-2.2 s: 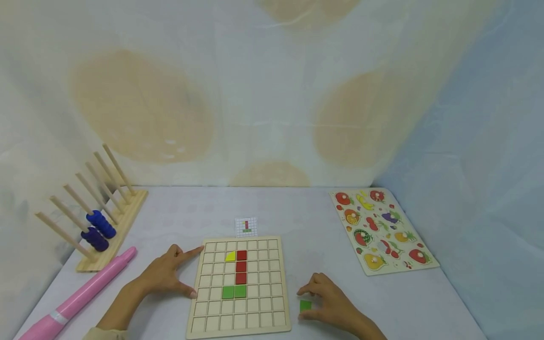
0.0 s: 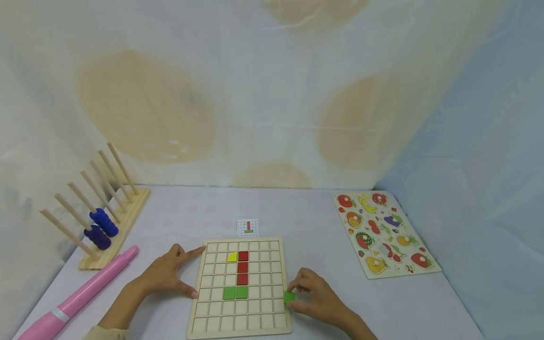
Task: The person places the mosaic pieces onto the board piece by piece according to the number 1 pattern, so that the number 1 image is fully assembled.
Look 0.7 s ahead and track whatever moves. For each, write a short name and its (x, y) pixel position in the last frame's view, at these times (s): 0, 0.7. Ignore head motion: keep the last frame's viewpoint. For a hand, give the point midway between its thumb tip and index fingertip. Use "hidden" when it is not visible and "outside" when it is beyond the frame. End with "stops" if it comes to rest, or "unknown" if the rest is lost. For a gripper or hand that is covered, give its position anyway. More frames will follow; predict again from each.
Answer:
green square mosaic tile: (290, 297) (272, 293)
right hand: (287, 299) (271, 295)

